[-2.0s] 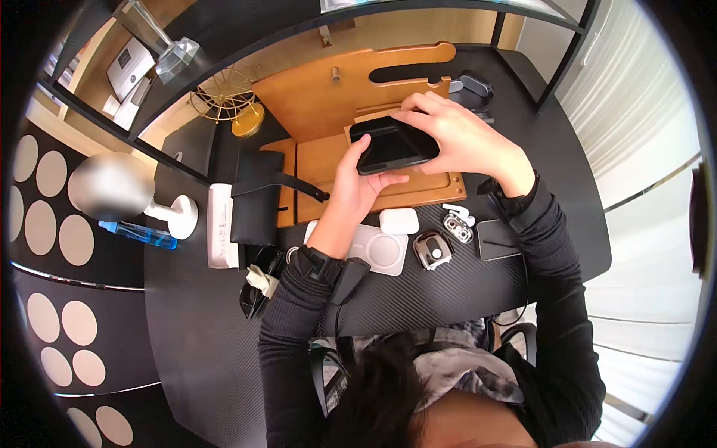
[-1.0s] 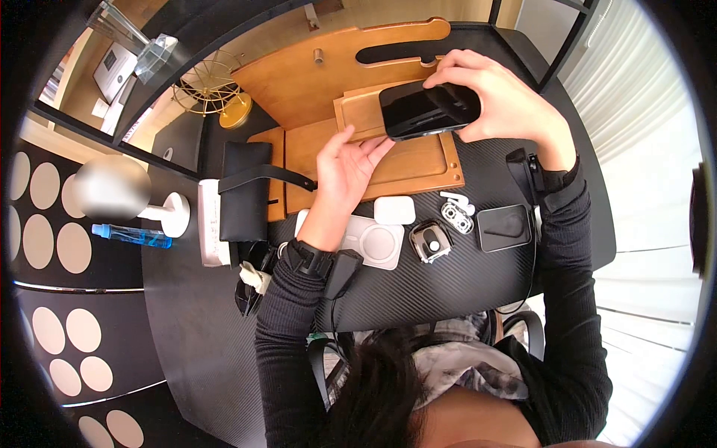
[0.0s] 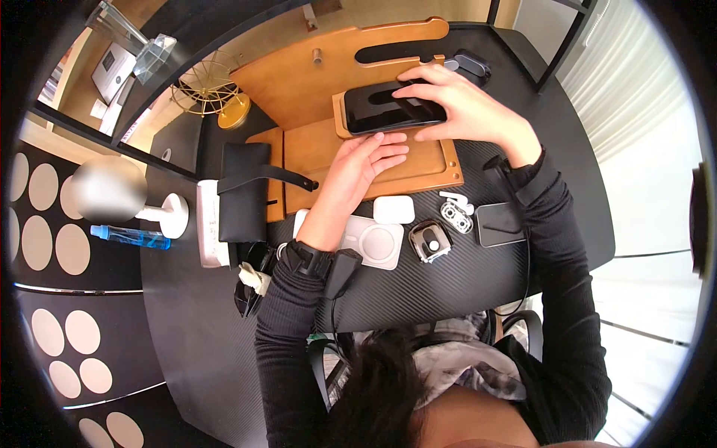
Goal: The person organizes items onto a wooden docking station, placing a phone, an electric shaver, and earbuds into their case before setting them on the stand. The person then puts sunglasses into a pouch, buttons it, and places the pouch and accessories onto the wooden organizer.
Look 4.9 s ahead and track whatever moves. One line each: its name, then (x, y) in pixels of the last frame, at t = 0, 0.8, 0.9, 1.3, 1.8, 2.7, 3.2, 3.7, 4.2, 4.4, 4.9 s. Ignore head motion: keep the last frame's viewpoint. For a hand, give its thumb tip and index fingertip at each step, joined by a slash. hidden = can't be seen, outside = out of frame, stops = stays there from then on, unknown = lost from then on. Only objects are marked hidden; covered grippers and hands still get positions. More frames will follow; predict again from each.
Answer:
dark smartwatch: (470, 65) (469, 75) (466, 77) (462, 30) (451, 74) stops
grey metal tin base: (501, 223) (501, 223) (501, 223) (501, 223) (501, 223) (501, 223) (495, 234) (405, 158) (401, 145) (408, 145) (416, 141)
grey metal tin lid: hidden hidden hidden (540, 217) (540, 217) (513, 224) (498, 226) (408, 152) (401, 140) (408, 140) (417, 137)
left hand: (378, 131)/(395, 132) (374, 128)/(397, 139) (374, 128)/(397, 139) (374, 128)/(397, 140) (374, 127)/(398, 141) (413, 208)/(427, 199) (414, 271)/(435, 248) (412, 266)/(441, 244) (415, 272)/(436, 247) (419, 273)/(430, 245) (420, 274)/(437, 243)
right hand: (421, 135)/(403, 95) (469, 119)/(458, 88) (464, 119)/(457, 88) (470, 45)/(463, 31) (482, 97)/(479, 72) (519, 249)/(508, 199) (510, 248)/(498, 213) (430, 168)/(429, 153) (428, 165)/(421, 135) (432, 162)/(423, 130) (462, 219)/(457, 205)

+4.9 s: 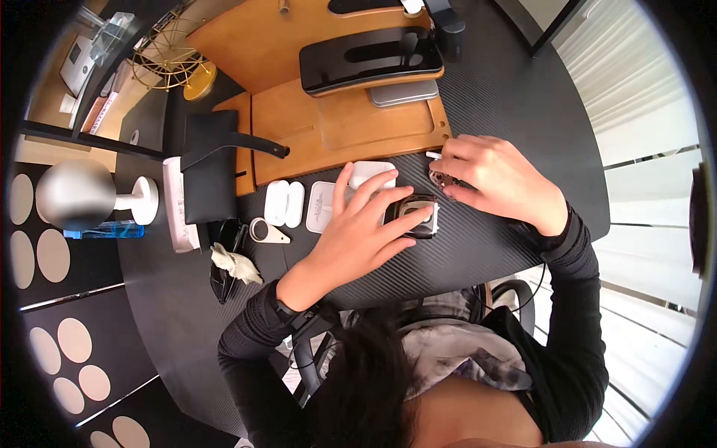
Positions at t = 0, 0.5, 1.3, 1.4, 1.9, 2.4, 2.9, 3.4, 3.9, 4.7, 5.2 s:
compact electric shaver body: (416, 215) (417, 216) (405, 206) (403, 205) (399, 200) (411, 184) (419, 118) (415, 110) stops
silver rotary shaver head: (441, 177) (441, 185) (421, 167) (422, 173) (414, 180) (425, 173) (422, 132) (418, 122) stops
white earbud: (434, 155) (434, 155) (434, 155) (434, 155) (434, 155) (434, 155) (434, 155) (434, 155) (421, 156) (418, 183) (418, 193)
white earbud: (456, 172) (456, 172) (456, 172) (456, 172) (456, 172) (456, 172) (456, 172) (456, 172) (444, 166) (438, 175) (438, 181)
white earbud charging case: (373, 175) (373, 175) (373, 175) (373, 175) (373, 175) (380, 181) (386, 187) (371, 191) (379, 200) (390, 204) (384, 199)
left hand: (407, 247)/(426, 213) (406, 245)/(424, 220) (406, 234)/(403, 199) (404, 232)/(399, 195) (402, 229)/(397, 193) (398, 224)/(391, 175) (385, 209)/(388, 176) (377, 205)/(365, 178) (375, 205)/(384, 186) (378, 217)/(408, 216) (386, 216)/(410, 208)
right hand: (454, 185)/(448, 169) (449, 186)/(444, 170) (433, 170)/(437, 157) (429, 188)/(433, 171) (421, 203)/(410, 159) (428, 201)/(414, 152) (439, 149)/(422, 129) (460, 176)/(463, 156) (447, 172)/(444, 161) (438, 191)/(428, 177) (431, 198)/(422, 188)

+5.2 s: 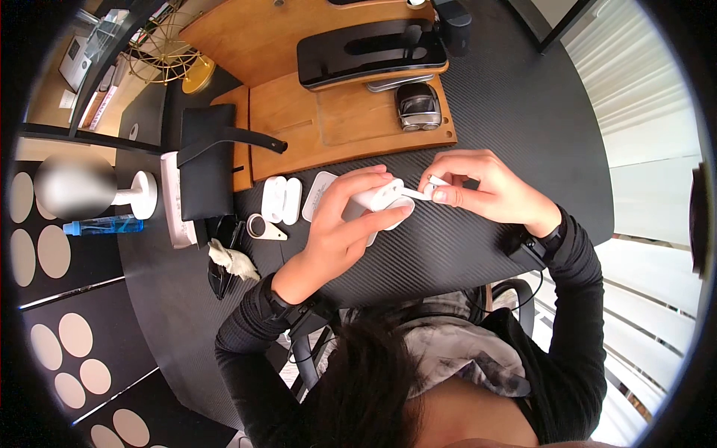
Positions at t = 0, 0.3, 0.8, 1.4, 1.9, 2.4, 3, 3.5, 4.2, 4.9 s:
white earbud: (418, 194) (416, 198) (412, 200) (413, 206) (415, 193) (411, 209) (407, 216) (389, 202) (395, 205) hidden
white earbud: (439, 181) (435, 182) (432, 190) (432, 203) (449, 185) (434, 198) (435, 204) (419, 188) (414, 199) hidden
white earbud charging case: (383, 198) (388, 200) (392, 203) (391, 208) (383, 196) (409, 219) (404, 221) (395, 205) (398, 210) (398, 210)
left hand: (384, 216)/(409, 209) (388, 221)/(411, 215) (393, 221)/(415, 215) (389, 226)/(411, 221) (379, 210)/(398, 208) (396, 227)/(406, 213) (397, 228)/(405, 203) (385, 211)/(390, 186) (389, 217)/(397, 192) (394, 224)/(394, 195)
right hand: (431, 199)/(422, 188) (429, 196)/(416, 194) (420, 199)/(414, 195) (418, 215)/(412, 199) (431, 198)/(423, 190) (422, 216)/(419, 207) (421, 223)/(414, 207) (419, 194)/(401, 174) (420, 215)/(404, 190) (417, 227)/(401, 185)

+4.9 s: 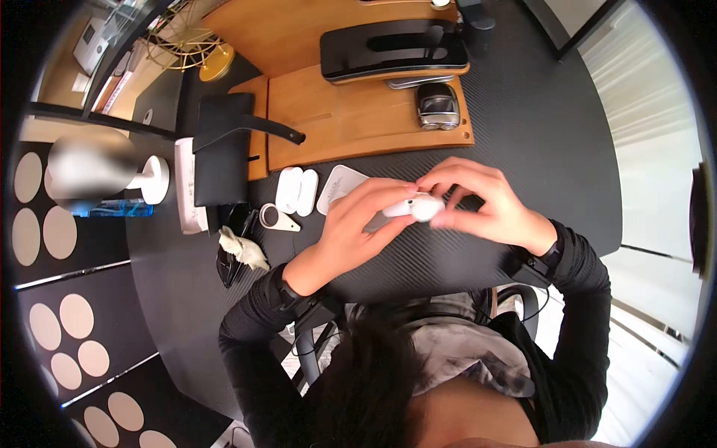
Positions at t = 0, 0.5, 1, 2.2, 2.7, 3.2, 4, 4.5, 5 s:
white earbud charging case: (414, 207) (425, 200) (424, 205) (354, 115) (359, 88) stops
white earbud charging case: (297, 190) (297, 190) (308, 193) (344, 102) hidden hidden hidden hidden hidden
white magnetic battery pack: (343, 190) (343, 190) (343, 190) (343, 190) (353, 203) (371, 133) (369, 115) (375, 113) (375, 113)
black leather pouch: (223, 149) (223, 149) (223, 149) (223, 149) (223, 149) (238, 126) (225, 128) (411, 195) (356, 196)
black sunglasses: (234, 246) (234, 246) (234, 246) (234, 246) (234, 246) (234, 246) (234, 246) (234, 246) (235, 230)
left hand: (409, 221)/(412, 191) (330, 196)/(305, 171) (306, 205)/(299, 180) (362, 145)/(345, 99) (370, 104)/(346, 68) (247, 133)/(224, 96) (188, 171)/(171, 141) (348, 221)/(366, 191) (239, 252)/(219, 231)
right hand: (432, 224)/(419, 182) (436, 210)/(426, 186) (436, 214)/(423, 191) (370, 144)/(367, 125) (371, 231)/(354, 194) (390, 159)/(369, 126) (371, 148)/(361, 114) (353, 246)/(332, 103) (379, 232)/(338, 144)

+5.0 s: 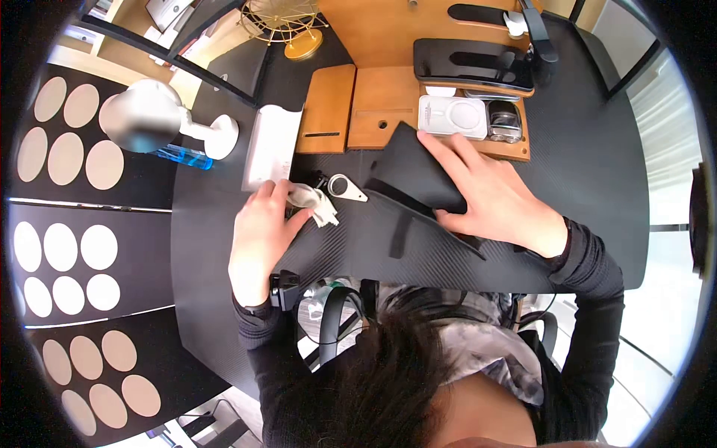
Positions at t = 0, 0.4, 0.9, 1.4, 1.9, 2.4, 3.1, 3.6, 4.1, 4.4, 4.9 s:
black leather pouch: (423, 185) (428, 199) (426, 199) (427, 198) (427, 198) (427, 197) (442, 213) (435, 197) (441, 217) (442, 215) (443, 211)
black sunglasses: (308, 190) (320, 192) (347, 186) (347, 192) (346, 196) (346, 190) (411, 192) (445, 237) (459, 232) (454, 216) (441, 178)
cream cleaning cloth: (314, 203) (321, 208) (335, 201) (328, 194) (325, 198) (326, 187) (435, 170) (436, 230) hidden hidden hidden
left hand: (305, 213)/(289, 190) (321, 210)/(302, 192) (319, 207)/(324, 195) (317, 208)/(323, 187) (339, 234)/(327, 205) (338, 216)/(327, 195) (377, 192)/(399, 164) (398, 247)/(430, 224) (422, 236)/(439, 215) (426, 231)/(449, 221) (416, 221)/(424, 210)
right hand: (445, 214)/(428, 130) (445, 224)/(423, 159) (443, 219)/(418, 154) (443, 218)/(418, 153) (443, 219)/(420, 156) (442, 219)/(422, 156) (444, 221)/(422, 158) (452, 205)/(428, 152) (445, 212)/(423, 169) stops

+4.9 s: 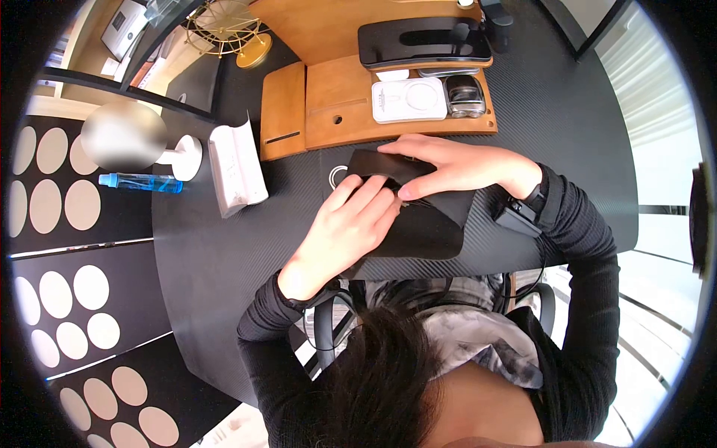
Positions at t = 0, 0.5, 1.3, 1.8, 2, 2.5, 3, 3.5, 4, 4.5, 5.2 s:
black leather pouch: (412, 199) (371, 149) (360, 149) (359, 167) (344, 173) (331, 174) (350, 189) (354, 170) (356, 168) (354, 172) (338, 151)
black sunglasses: (394, 166) (358, 115) hidden hidden hidden hidden hidden hidden hidden hidden hidden
grey and white folding glasses case: (237, 167) (237, 167) (237, 167) (237, 167) (237, 167) (237, 167) (237, 167) (242, 163) (250, 160) (257, 162) (239, 166)
small slotted wooden panel: (283, 111) (283, 111) (283, 111) (283, 111) (283, 111) (283, 111) (283, 111) (283, 111) (273, 118) (270, 121) (273, 126)
left hand: (383, 215)/(389, 202) (240, 159)/(243, 127) (322, 204)/(336, 187) (372, 227)/(365, 158) (368, 212)/(365, 164) (371, 209)/(366, 183) (378, 234)/(366, 226) (228, 166)/(211, 158) (270, 171)/(227, 131) (278, 184)/(237, 135) (246, 167)/(229, 144)
right hand: (404, 195)/(381, 154) (407, 164)/(372, 74) (399, 181)/(377, 92) (402, 205)/(371, 123) (401, 219)/(361, 135) (396, 198)/(404, 176) (398, 209)/(380, 146) (399, 179)/(369, 96) (399, 176)/(372, 96) (397, 183)/(373, 102) (393, 158)/(347, 88)

